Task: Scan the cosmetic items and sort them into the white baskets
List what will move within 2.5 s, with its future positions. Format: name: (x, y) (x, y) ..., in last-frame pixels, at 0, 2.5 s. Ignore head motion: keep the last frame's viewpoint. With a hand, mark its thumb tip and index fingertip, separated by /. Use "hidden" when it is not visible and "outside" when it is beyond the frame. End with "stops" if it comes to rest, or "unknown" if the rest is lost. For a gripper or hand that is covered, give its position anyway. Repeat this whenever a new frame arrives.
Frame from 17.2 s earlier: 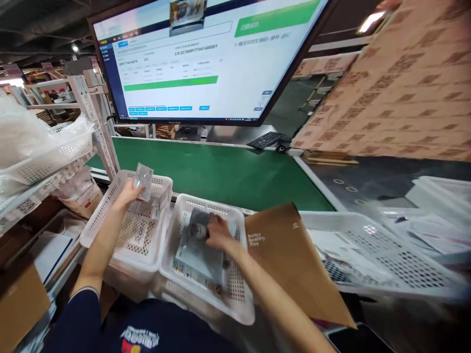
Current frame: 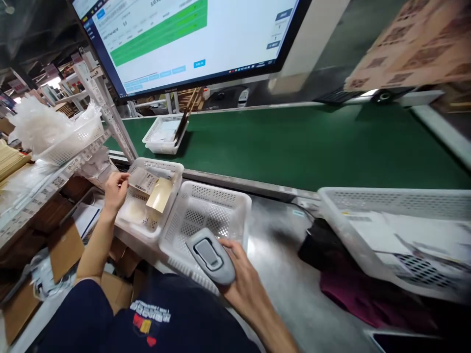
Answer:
clear labeled cosmetic packet: (142, 179) (154, 180)
left hand: (125, 182)/(130, 178) (147, 175)/(141, 175)

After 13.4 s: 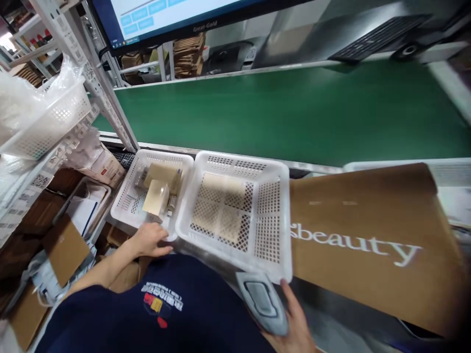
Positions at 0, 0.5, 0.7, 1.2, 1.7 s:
gray handheld barcode scanner: hidden (269, 310) (270, 298) (277, 252) (271, 266)
white labeled cosmetic packet: hidden hidden hidden (207, 222) (239, 223)
left hand: (167, 246)/(164, 236) (158, 247)/(166, 224) (157, 240)/(166, 236) (204, 249)/(208, 255) (153, 199)/(142, 181)

